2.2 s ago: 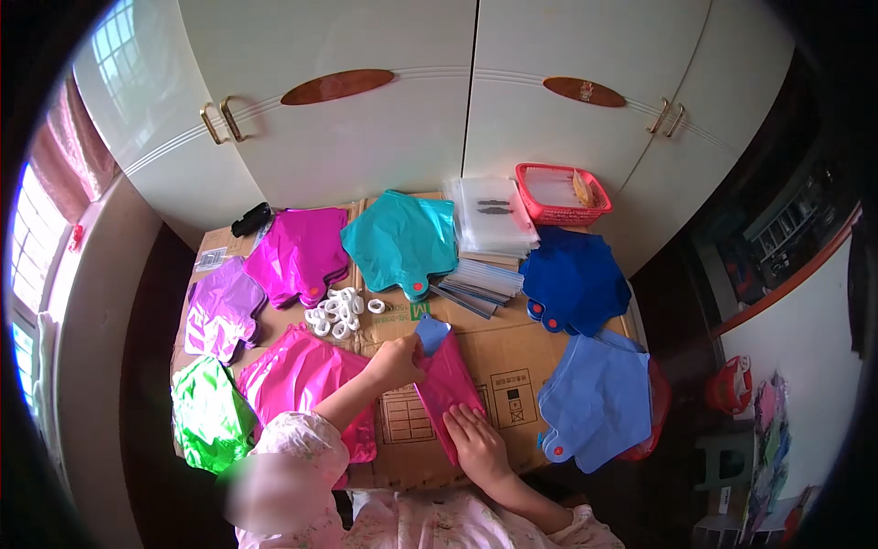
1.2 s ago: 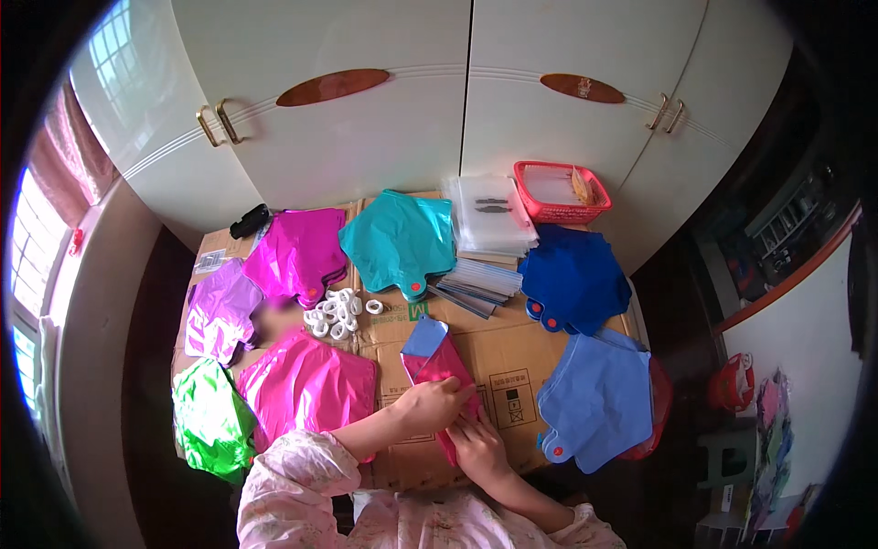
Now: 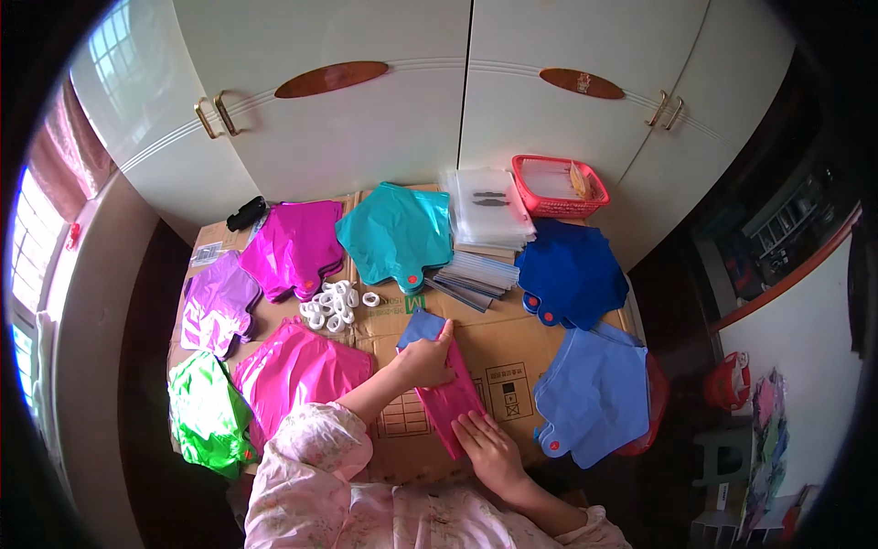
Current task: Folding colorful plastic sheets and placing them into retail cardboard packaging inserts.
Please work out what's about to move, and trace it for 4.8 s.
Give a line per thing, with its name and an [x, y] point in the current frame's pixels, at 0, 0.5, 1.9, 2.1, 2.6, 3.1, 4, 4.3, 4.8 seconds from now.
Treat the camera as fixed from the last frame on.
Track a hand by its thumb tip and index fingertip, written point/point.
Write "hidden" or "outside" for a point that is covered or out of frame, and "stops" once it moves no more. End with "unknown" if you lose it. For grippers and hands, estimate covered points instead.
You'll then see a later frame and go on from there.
pink and blue foil balloon bundle: [449, 390] [452, 395] [452, 391] [450, 387] [445, 372] [442, 377] [441, 381] [442, 381] [446, 391]
left hand: [451, 375]/[445, 317] [447, 400]/[442, 320] [458, 362]/[443, 322] [455, 355]/[444, 319] [429, 364]/[402, 319] [426, 391]/[407, 370] [429, 402]/[412, 398] [431, 400]/[414, 398] [428, 405]/[422, 396]
right hand: [470, 444]/[458, 422] [488, 449]/[480, 433] [473, 426]/[472, 423] [461, 422]/[457, 405] [457, 419]/[446, 395] [453, 421]/[440, 398] [456, 423]/[453, 399] [457, 420]/[461, 396] [459, 421]/[464, 394]

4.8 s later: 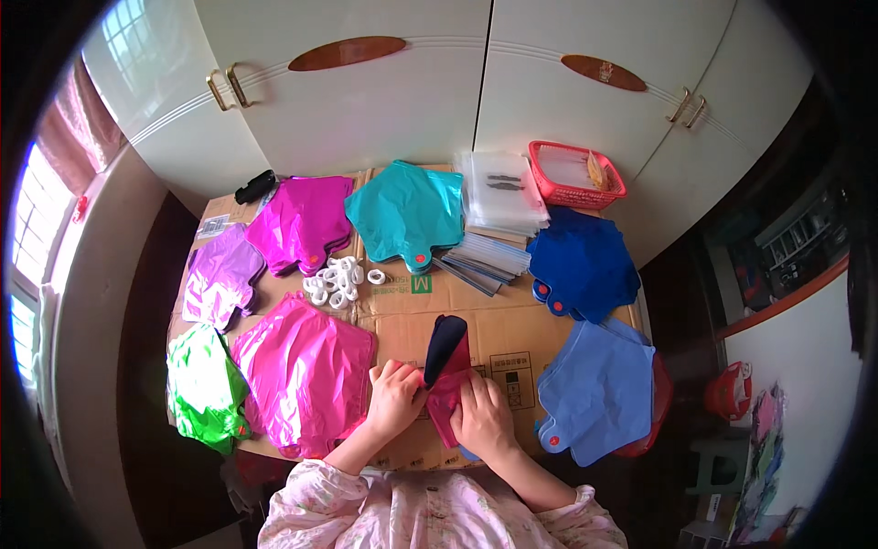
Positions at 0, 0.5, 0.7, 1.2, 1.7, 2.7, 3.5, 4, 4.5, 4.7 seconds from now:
pink and blue foil balloon bundle: [447, 376] [460, 399] [467, 407] [470, 416] [471, 416] [471, 419] [465, 440] [462, 465] [445, 429] [443, 425]
left hand: [428, 389]/[423, 380] [427, 398]/[438, 382] [426, 402]/[439, 384] [423, 413]/[438, 386] [422, 419]/[440, 391] [416, 420]/[437, 393] [412, 442]/[427, 415] [427, 476]/[441, 465] [417, 437]/[413, 437] [417, 432]/[418, 431]
right hand: [459, 408]/[466, 380] [455, 412]/[462, 389] [446, 420]/[459, 393] [457, 427]/[468, 390] [456, 431]/[469, 389] [473, 381]/[455, 374] [478, 422]/[455, 410] [483, 458]/[455, 439] [466, 433]/[475, 431] [464, 424]/[478, 431]

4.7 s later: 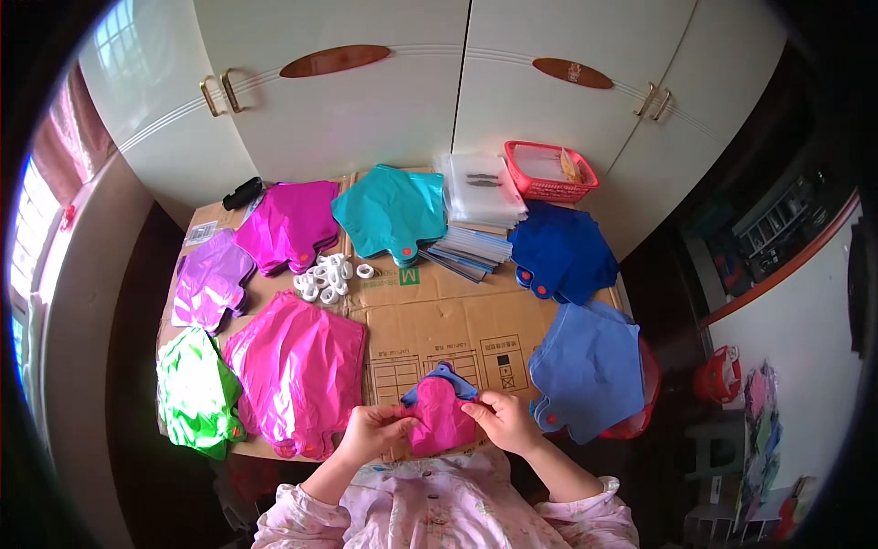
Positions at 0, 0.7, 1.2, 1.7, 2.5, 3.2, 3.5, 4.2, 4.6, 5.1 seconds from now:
pink and blue foil balloon bundle: [440, 410] [442, 401] [451, 388] [448, 391] [458, 408] [451, 412] [450, 413] [447, 405] [444, 411] [447, 423]
left hand: [414, 420]/[415, 420] [414, 403]/[416, 403] [420, 382]/[419, 380] [423, 378]/[418, 370] [425, 404]/[424, 390] [425, 414]/[427, 406] [424, 417]/[429, 397] [410, 415]/[410, 406] [430, 304]/[451, 274] [444, 292]/[449, 279]
right hand: [462, 407]/[475, 414] [472, 382]/[471, 383] [475, 371]/[484, 371] [466, 373]/[468, 361] [470, 374]/[469, 373] [460, 398]/[457, 383] [460, 397]/[458, 384] [445, 430]/[448, 389] [441, 442]/[449, 394] [447, 458]/[451, 409]

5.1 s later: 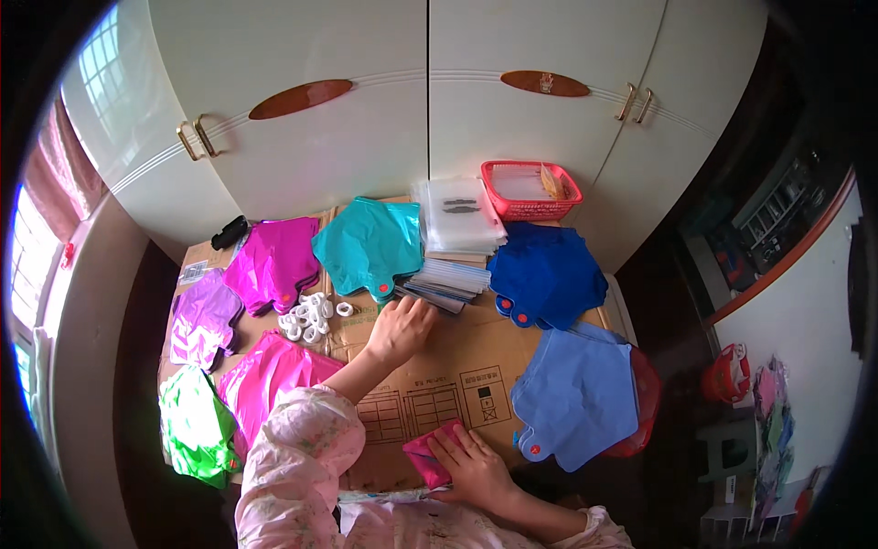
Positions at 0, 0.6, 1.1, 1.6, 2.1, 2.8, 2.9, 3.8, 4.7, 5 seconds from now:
pink and blue foil balloon bundle: [431, 454] [470, 429] [410, 404] [418, 413] stops
cardboard insert with blue flap: hidden [427, 346] [419, 400] [425, 393] [420, 398] [419, 397] [419, 397] [420, 398] [416, 396] [409, 397]
left hand: [422, 325]/[426, 312] [407, 398]/[412, 391] [392, 472]/[388, 447] [413, 473]/[404, 441] [426, 479]/[429, 442] [429, 485]/[433, 445] [430, 485]/[434, 444] [431, 488]/[433, 445] [447, 475]/[442, 439] [443, 476]/[440, 439]
right hand: [434, 487]/[433, 441] [476, 445]/[485, 440] [409, 405]/[405, 396] [416, 414]/[422, 398] [425, 408]/[407, 381] [439, 403]/[413, 382] [441, 403]/[415, 393] [438, 407]/[410, 387] [334, 315]/[338, 311] [318, 314]/[333, 315]

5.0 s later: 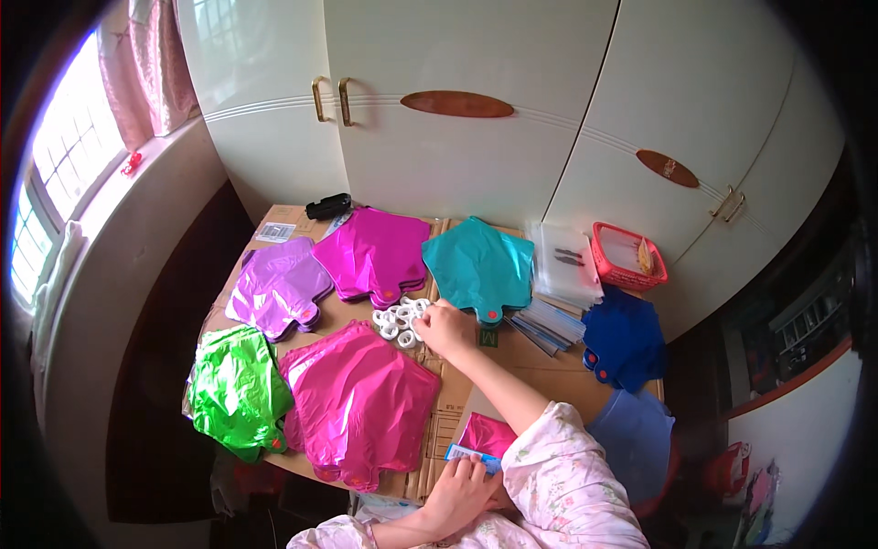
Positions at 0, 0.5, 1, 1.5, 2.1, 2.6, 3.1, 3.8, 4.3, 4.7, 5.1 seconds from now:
small white ribbon coil: [423, 316] [496, 409] [497, 412] [496, 415] hidden hidden hidden hidden hidden hidden hidden
left hand: [494, 501]/[503, 467] [493, 505]/[505, 466] [492, 505]/[505, 466] [492, 505]/[506, 466] [491, 505]/[506, 466] [493, 504]/[508, 469] [492, 502]/[505, 466] [481, 483]/[499, 465] [484, 473]/[497, 458] stops
right hand: [413, 319]/[427, 324] [497, 411]/[511, 409] [495, 424]/[487, 388] [501, 421]/[492, 405] [491, 436]/[485, 426] [490, 419]/[484, 425] [491, 432]/[495, 423] [471, 404]/[460, 380] [545, 296]/[541, 273] [566, 289]/[561, 280] [564, 285]/[560, 279]

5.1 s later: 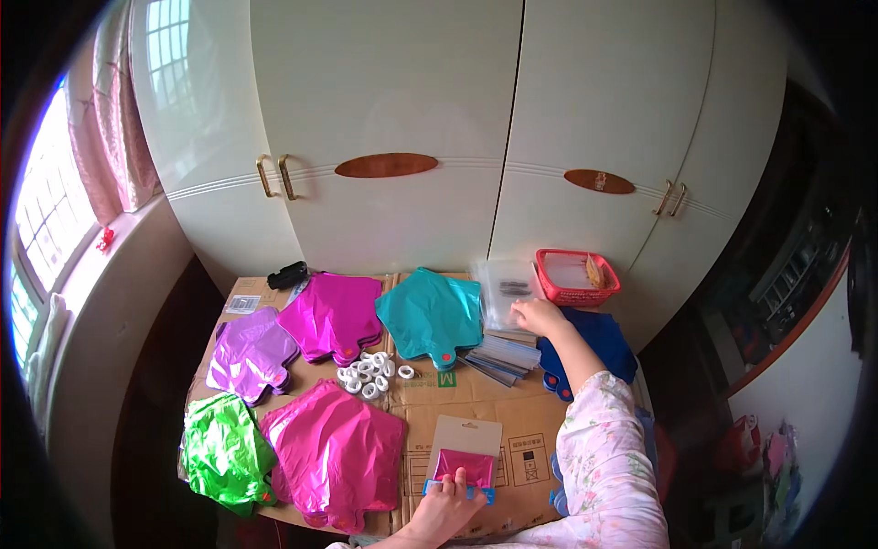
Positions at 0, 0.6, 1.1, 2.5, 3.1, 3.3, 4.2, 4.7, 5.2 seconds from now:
pink and blue foil balloon bundle: [465, 468] [465, 466] [453, 459] [473, 471] [470, 467] [465, 457] [472, 446] [473, 448] [466, 447]
cardboard insert with blue flap: [464, 456] [463, 454] [455, 445] [472, 458] [474, 452] [475, 442] [474, 433] [476, 432] [466, 430]
clear plastic bag: [510, 301] [509, 357] [532, 400] [496, 408] [488, 406] [487, 407] [475, 423] [476, 418] [466, 422]
left hand: [468, 500]/[479, 487] [464, 497]/[472, 485] [451, 496]/[456, 477] [467, 504]/[480, 491] [471, 499]/[485, 484] [470, 487]/[486, 474] [465, 492]/[479, 468] [443, 474]/[443, 467] [434, 468]/[438, 470]
right hand: [520, 315]/[515, 310] [513, 378]/[514, 373] [519, 438]/[518, 424] [490, 441]/[494, 444] [484, 451]/[486, 451] [482, 451]/[485, 449] [491, 478]/[483, 470] [495, 474]/[489, 479] [489, 473]/[480, 469]

